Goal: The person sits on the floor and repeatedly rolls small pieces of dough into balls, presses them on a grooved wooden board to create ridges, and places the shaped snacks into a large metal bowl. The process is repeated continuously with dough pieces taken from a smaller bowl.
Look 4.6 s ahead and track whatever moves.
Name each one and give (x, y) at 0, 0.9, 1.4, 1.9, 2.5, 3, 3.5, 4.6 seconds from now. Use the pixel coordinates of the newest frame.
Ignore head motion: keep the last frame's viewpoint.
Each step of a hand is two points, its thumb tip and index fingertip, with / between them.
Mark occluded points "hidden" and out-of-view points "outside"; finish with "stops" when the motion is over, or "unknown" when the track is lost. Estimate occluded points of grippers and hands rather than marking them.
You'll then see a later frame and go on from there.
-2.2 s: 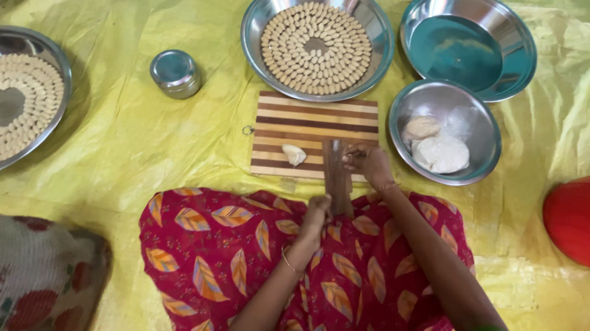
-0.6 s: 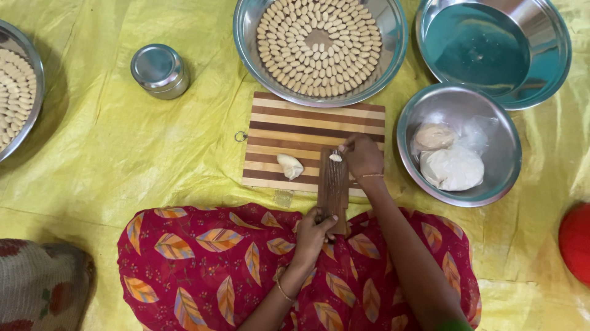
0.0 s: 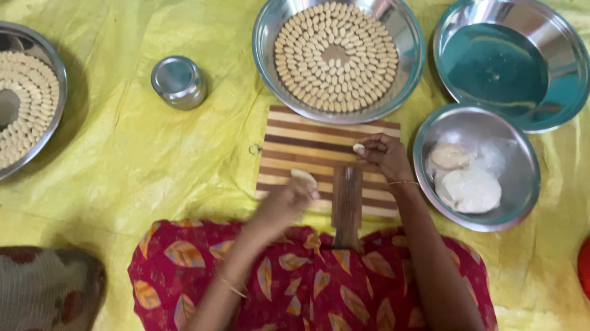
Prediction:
elongated lump of dough: (303, 178) (303, 178) (303, 178) (303, 178) (318, 203) (321, 225) (334, 238) (303, 190)
large steel bowl of shaped snacks: (339, 52) (339, 52) (339, 52) (336, 53) (365, 74) stops
small dough piece: (359, 148) (352, 66) (349, 68) hidden hidden hidden hidden hidden
left hand: (314, 195)/(312, 196) (250, 126)/(257, 124) (251, 126)/(258, 124) (250, 132)/(255, 130) (321, 195)/(301, 177) (322, 202)/(323, 192) (343, 225)/(341, 232) (308, 183)/(310, 182)
right hand: (361, 148)/(362, 141) (352, 63)/(350, 60) (353, 60)/(349, 60) (407, 111)/(405, 102) (321, 194)/(325, 178) (329, 216)/(325, 215) (346, 226)/(341, 221) (390, 187)/(389, 179)

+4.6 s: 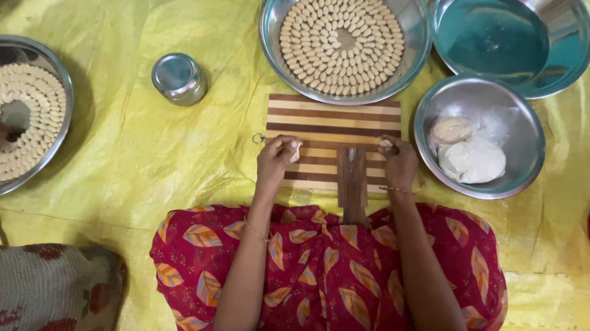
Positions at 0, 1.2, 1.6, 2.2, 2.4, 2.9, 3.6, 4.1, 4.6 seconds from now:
grooved wooden board: (352, 184) (352, 184) (352, 184) (352, 184) (352, 184) (352, 184) (352, 184) (352, 184) (361, 198)
elongated lump of dough: (294, 152) (296, 165) stops
small dough piece: (385, 144) hidden hidden hidden hidden hidden (359, 319) (331, 242) (372, 157)
left hand: (298, 145)/(301, 145) (309, 267)/(334, 203) (258, 305)/(309, 224) (310, 325)/(336, 249) (324, 330)/(345, 251) (318, 311)/(358, 226) (318, 251)/(386, 221) (304, 197)/(338, 188) (361, 233)/(342, 204)
right hand: (380, 146)/(379, 138) (329, 260)/(323, 210) outside/(303, 309) outside/(349, 305) outside/(364, 288) outside/(372, 270) (335, 279)/(383, 218) (347, 252)/(331, 236) (371, 158)/(369, 160)

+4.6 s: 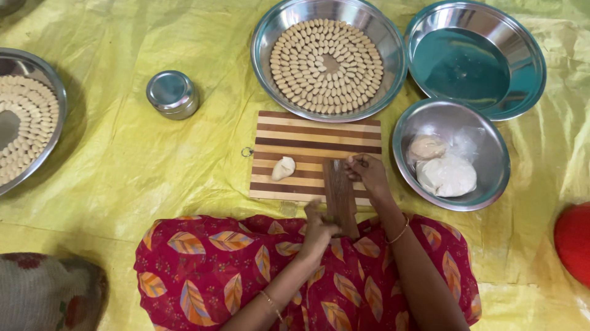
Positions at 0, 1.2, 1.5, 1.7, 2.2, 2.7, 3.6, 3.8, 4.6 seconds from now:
grooved wooden board: (340, 197) (333, 172) (332, 168) (332, 169) (332, 173) (329, 174) (333, 184) stops
small dough piece: (350, 159) (332, 160) (332, 158) (334, 151) (333, 150) (333, 153) (339, 77) (337, 80) hidden
left hand: (339, 228)/(322, 202) (319, 199)/(326, 204) (319, 194)/(332, 178) (318, 196)/(332, 180) (318, 202)/(333, 183) (319, 221)/(335, 185) (333, 158)/(328, 145) (330, 150)/(328, 141) (321, 142)/(320, 136)
right hand: (349, 159)/(347, 162) (332, 167)/(335, 157) (336, 157)/(340, 148) (337, 146)/(341, 142) (334, 152)/(340, 147) (337, 157)/(341, 150) (345, 74)/(343, 71) (343, 76)/(340, 74) (344, 81)/(341, 79)

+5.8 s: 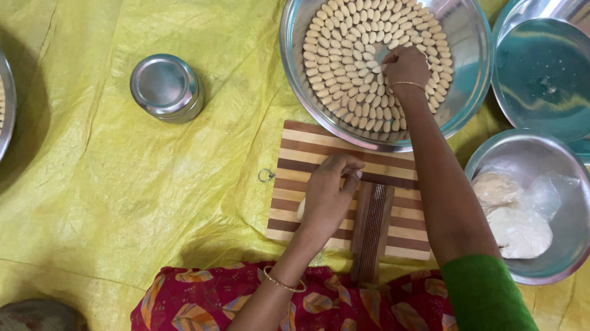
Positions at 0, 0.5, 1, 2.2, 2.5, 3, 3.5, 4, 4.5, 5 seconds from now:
elongated lump of dough: (302, 208) (326, 216) (348, 223) (358, 267) (355, 263) (353, 250) (309, 184) (319, 199) stops
small dough piece: hidden hidden hidden hidden hidden hidden (390, 216) (373, 229) outside hidden
left hand: (357, 173)/(358, 165) (344, 182)/(336, 168) (350, 221)/(346, 190) (364, 245)/(360, 233) (364, 244)/(356, 237) (360, 235)/(353, 233) (308, 178)/(302, 165) (363, 216)/(372, 201) (380, 304)/(395, 268) outside
right hand: (384, 67)/(386, 64) (376, 86)/(377, 78) (377, 246)/(375, 217) (373, 255)/(372, 240) (367, 249)/(366, 243) (369, 237)/(369, 237) (393, 220)/(390, 207) (380, 235)/(374, 223) outside/(410, 306) outside

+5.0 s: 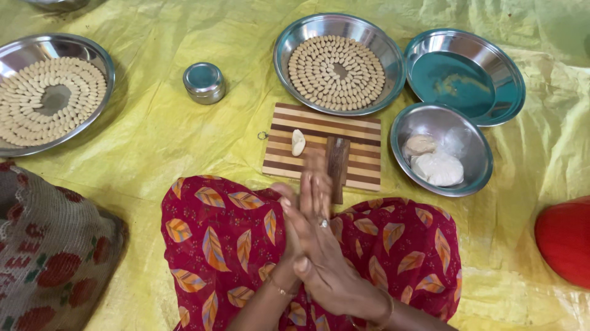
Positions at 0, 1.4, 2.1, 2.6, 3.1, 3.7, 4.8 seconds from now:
small dough piece: hidden (357, 169) (338, 165) (336, 166) (337, 160) (338, 157) (347, 96)
left hand: (273, 184)/(313, 148) (333, 188)/(334, 170) (335, 202)/(345, 179) (337, 192)/(342, 177) (337, 194)/(344, 184) (338, 197)/(345, 185) (317, 143)/(320, 139)
right hand: (309, 236)/(296, 177) (353, 173)/(346, 170) (338, 169)/(338, 165) (335, 169)/(341, 159) (340, 150)/(345, 147) (337, 157)/(341, 153) (349, 93)/(346, 90)

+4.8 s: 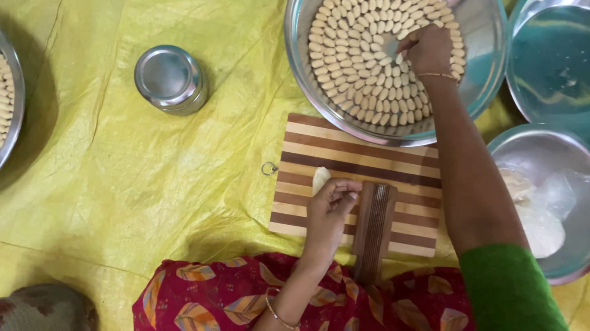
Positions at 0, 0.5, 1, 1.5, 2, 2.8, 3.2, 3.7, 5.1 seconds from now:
elongated lump of dough: (321, 180) (321, 180) (322, 193) (353, 249) (354, 250) (317, 186) (318, 213) stops
small dough piece: hidden hidden hidden hidden hidden (414, 209) hidden hidden outside
left hand: (354, 195)/(359, 187) (353, 193)/(359, 185) (312, 188)/(309, 170) (388, 249)/(386, 240) (376, 245)/(377, 232) (327, 189)/(315, 176) (389, 232)/(404, 214) outside outside
right hand: (404, 53)/(400, 49) (402, 46)/(399, 45) (347, 191)/(322, 175) (384, 244)/(380, 234) (388, 252)/(386, 246) (413, 213)/(413, 203) (381, 239)/(380, 235) outside outside

